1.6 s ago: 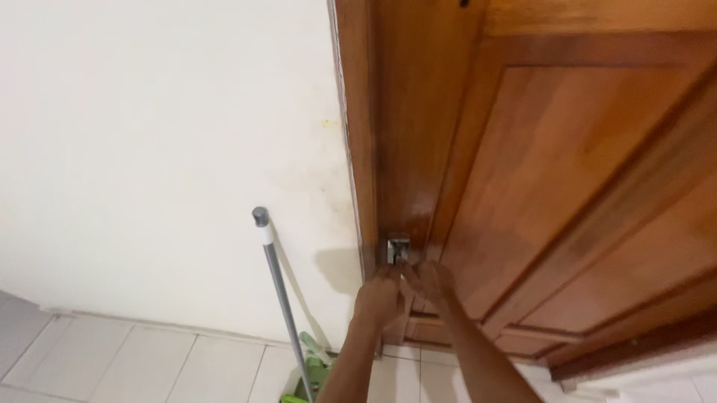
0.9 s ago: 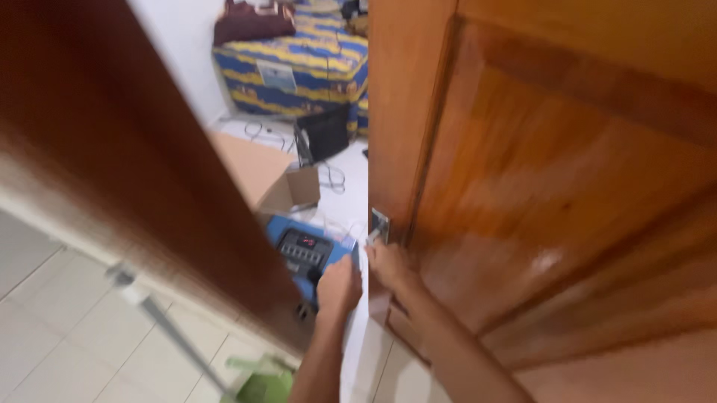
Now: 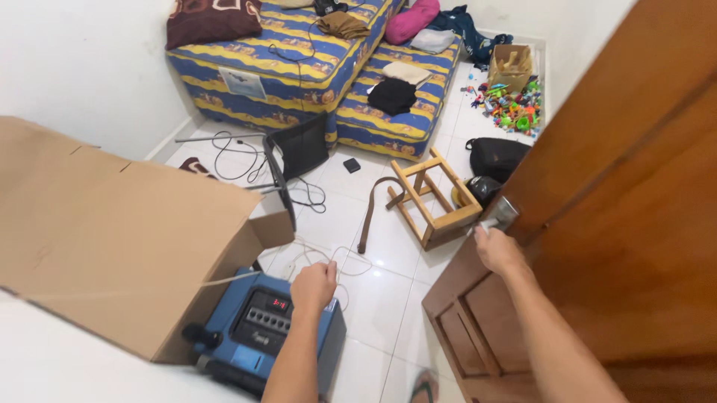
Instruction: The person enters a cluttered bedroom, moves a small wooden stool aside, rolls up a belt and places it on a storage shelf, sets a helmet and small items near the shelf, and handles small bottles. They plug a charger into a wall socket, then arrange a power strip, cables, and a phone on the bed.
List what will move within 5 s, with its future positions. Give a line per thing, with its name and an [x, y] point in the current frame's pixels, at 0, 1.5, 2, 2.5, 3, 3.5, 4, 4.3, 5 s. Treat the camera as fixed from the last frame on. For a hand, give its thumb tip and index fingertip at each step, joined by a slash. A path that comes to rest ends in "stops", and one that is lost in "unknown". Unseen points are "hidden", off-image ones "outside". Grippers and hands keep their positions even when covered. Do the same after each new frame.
brown wooden door: [605, 246] hidden hidden hidden hidden hidden [396, 380] [396, 380] outside
left hand: [333, 264]/[328, 274] [457, 79]/[458, 79] [443, 57]/[443, 57] [417, 53]/[416, 53] [375, 60]/[371, 58] [345, 69]/[330, 55] [331, 187]/[310, 176] [313, 312]/[282, 299] outside
right hand: [478, 228]/[484, 238] [516, 226]/[520, 232] unknown

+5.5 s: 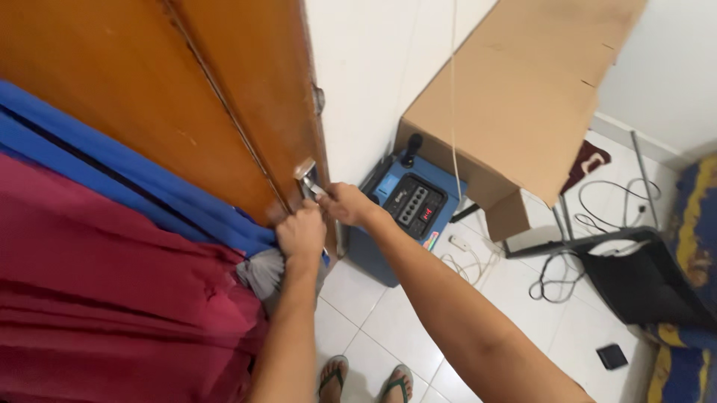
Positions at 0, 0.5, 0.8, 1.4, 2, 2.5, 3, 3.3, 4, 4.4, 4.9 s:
brown wooden door: [146, 146] [129, 125] [142, 97] [247, 132] hidden hidden hidden hidden hidden hidden hidden
left hand: [313, 214]/[309, 214] [302, 207]/[303, 210] [301, 204]/[297, 208] [445, 183]/[428, 184] outside outside outside outside outside outside outside
right hand: [318, 200]/[327, 205] [300, 182]/[312, 189] [314, 189]/[322, 192] [492, 177]/[492, 196] outside outside outside outside outside outside outside

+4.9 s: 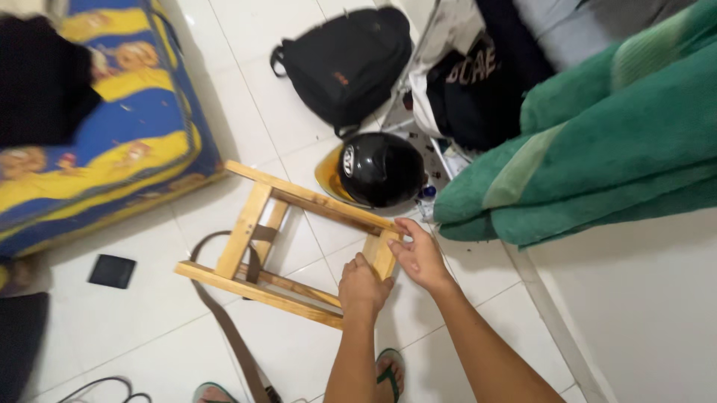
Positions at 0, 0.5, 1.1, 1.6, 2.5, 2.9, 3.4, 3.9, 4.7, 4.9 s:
small wooden stool: [297, 246] [290, 252] [268, 299] [290, 339] outside stops
left hand: [391, 282]/[360, 260] [389, 287]/[363, 275] [267, 289]/[259, 279] [241, 292]/[253, 297] [266, 318]/[247, 250] unknown
right hand: [391, 244]/[398, 222] [404, 252]/[410, 235] [381, 266]/[397, 278] [397, 255]/[405, 275] [428, 293]/[468, 262] unknown

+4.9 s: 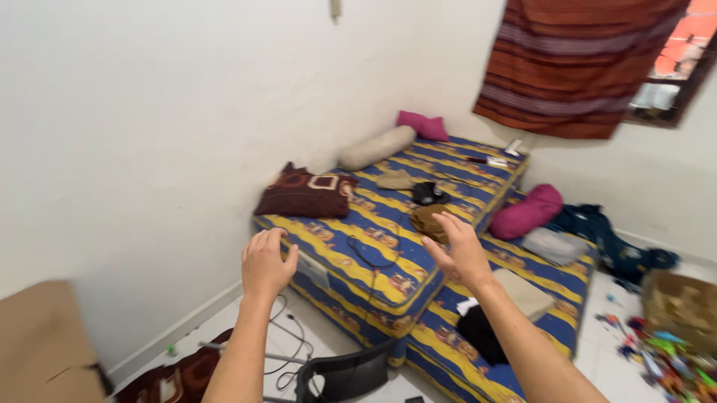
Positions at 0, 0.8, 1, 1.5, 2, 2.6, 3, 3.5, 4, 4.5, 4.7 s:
left hand: [294, 246]/[285, 235] [506, 265]/[508, 262] [560, 313]/[546, 318] outside outside outside outside outside outside outside outside
right hand: [426, 241]/[438, 215] [689, 341]/[693, 333] outside outside outside outside outside outside outside outside outside

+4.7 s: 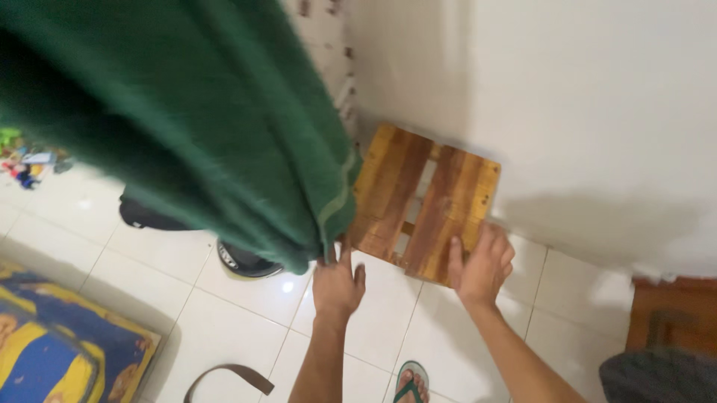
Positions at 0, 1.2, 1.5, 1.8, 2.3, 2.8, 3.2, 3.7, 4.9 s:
brown belt: [224, 368] [224, 368] [224, 368] [224, 368] outside outside outside outside outside
left hand: [361, 267]/[344, 237] outside outside outside outside outside outside outside outside
right hand: [448, 240]/[471, 229] outside outside outside outside outside outside outside outside

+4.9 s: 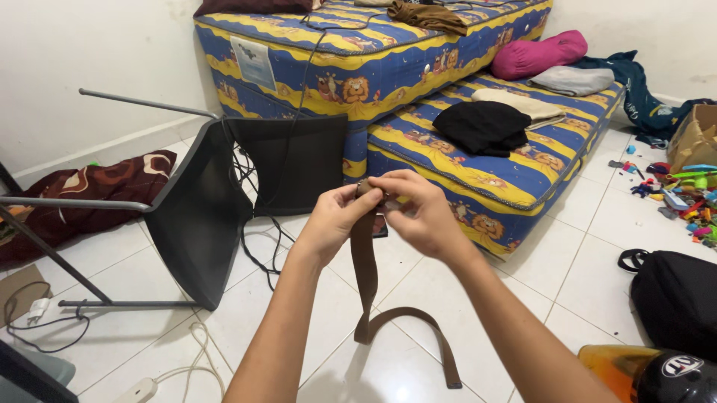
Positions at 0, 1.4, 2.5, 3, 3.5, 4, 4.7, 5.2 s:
brown belt: [363, 241] [374, 225] [386, 200] [393, 209] [389, 194] [383, 194] stops
left hand: [379, 191]/[383, 192] [392, 178]/[392, 180] [424, 190]/[406, 166] [420, 229]/[402, 204] [426, 203]/[398, 173] [420, 195]/[399, 186] [419, 215]/[398, 194] [422, 186]/[395, 187]
right hand: [386, 203]/[375, 177] [382, 209]/[384, 172] [418, 171]/[398, 178] [413, 178]/[410, 197] [426, 160]/[411, 176] [410, 185]/[393, 214] [409, 169]/[403, 188] [414, 176]/[386, 196]

